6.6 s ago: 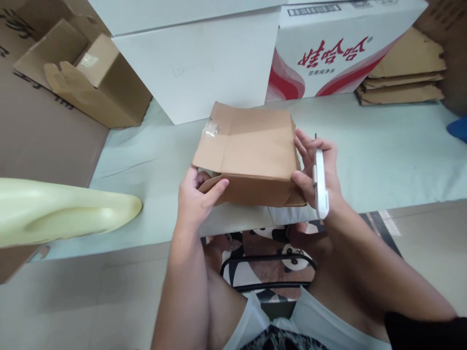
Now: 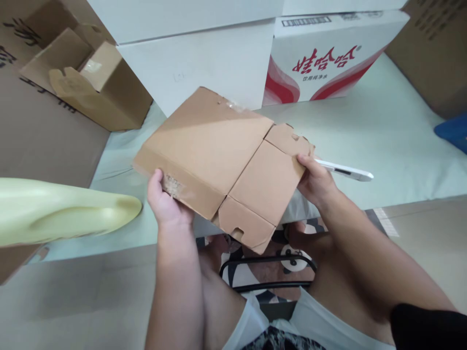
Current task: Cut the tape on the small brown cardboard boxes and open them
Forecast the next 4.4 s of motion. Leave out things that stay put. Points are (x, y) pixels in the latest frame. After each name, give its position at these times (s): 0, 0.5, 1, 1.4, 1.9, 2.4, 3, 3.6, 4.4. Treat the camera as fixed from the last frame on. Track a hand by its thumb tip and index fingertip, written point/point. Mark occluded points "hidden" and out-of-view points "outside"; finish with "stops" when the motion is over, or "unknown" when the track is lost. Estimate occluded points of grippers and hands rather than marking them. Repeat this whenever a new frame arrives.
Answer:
small brown cardboard box: (226, 165) (222, 177) (234, 154) (234, 166) (267, 148) outside (407, 69) stops
white utility knife: (341, 170) (330, 178) (358, 174) (348, 176) (402, 179) outside outside (175, 114) (98, 77)
right hand: (295, 154)/(289, 150) (286, 168)/(277, 164) (306, 157)/(297, 153) (297, 160)/(288, 154) (339, 149)/(326, 140) outside outside (162, 148)/(161, 149) (66, 91)/(87, 101)

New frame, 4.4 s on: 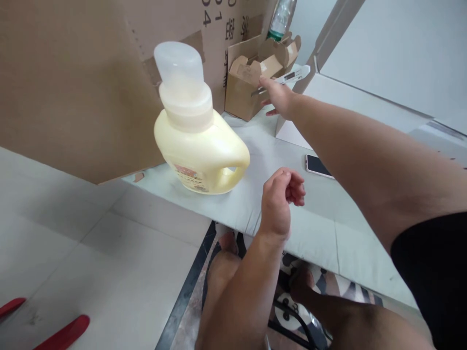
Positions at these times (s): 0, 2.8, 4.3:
small brown cardboard box: (254, 83) (324, 197) (318, 212)
white utility knife: (286, 78) outside outside
left hand: (289, 171)/(298, 184) (360, 193)/(331, 163) (361, 198)/(352, 181)
right hand: (258, 74)/(256, 86) outside/(457, 278) outside/(456, 266)

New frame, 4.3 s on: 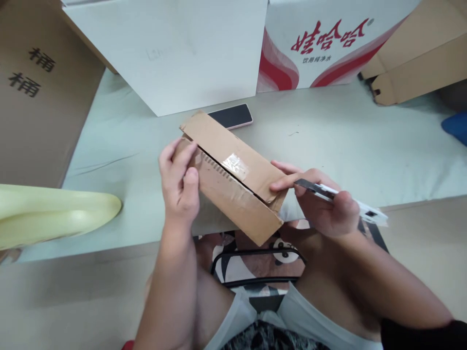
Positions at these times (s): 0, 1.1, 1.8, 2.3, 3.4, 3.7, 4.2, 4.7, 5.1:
small brown cardboard box: (232, 180) (215, 138) (262, 165) (246, 195) (261, 201) stops
white utility knife: (343, 201) (296, 201) (351, 190) (373, 198) (362, 258) (361, 261) (357, 258) (359, 259) (360, 261)
left hand: (196, 170)/(198, 147) (140, 164)/(160, 162) (203, 170)/(201, 167) (219, 188)/(228, 165) (241, 195)/(257, 180) stops
right hand: (348, 191)/(292, 200) (257, 189)/(265, 173) (307, 175)/(306, 169) (332, 177)/(307, 174) (292, 206)/(284, 208) (292, 206)/(283, 212) (290, 207)/(282, 210) (292, 211)/(287, 220) (291, 210)/(286, 219)

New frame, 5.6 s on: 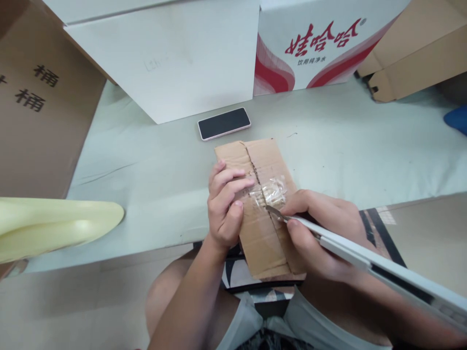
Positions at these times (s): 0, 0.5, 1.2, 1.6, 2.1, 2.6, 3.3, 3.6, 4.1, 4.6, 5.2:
right hand: (293, 217)/(290, 225) (296, 223)/(295, 232) (298, 221)/(295, 231) (299, 219)/(294, 227) (292, 207)/(286, 208) (295, 210)/(288, 212) (288, 215)/(283, 217) stops

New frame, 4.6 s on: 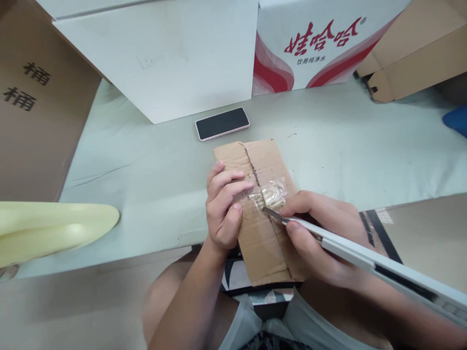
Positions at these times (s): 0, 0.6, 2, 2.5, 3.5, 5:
white utility knife: (368, 260) (367, 261) (382, 261) (369, 264) stops
right hand: (289, 221)/(284, 225) (290, 218)/(284, 223) (296, 213)/(297, 225) (293, 209)/(292, 214) (293, 211)/(292, 216) (293, 216)/(291, 220)

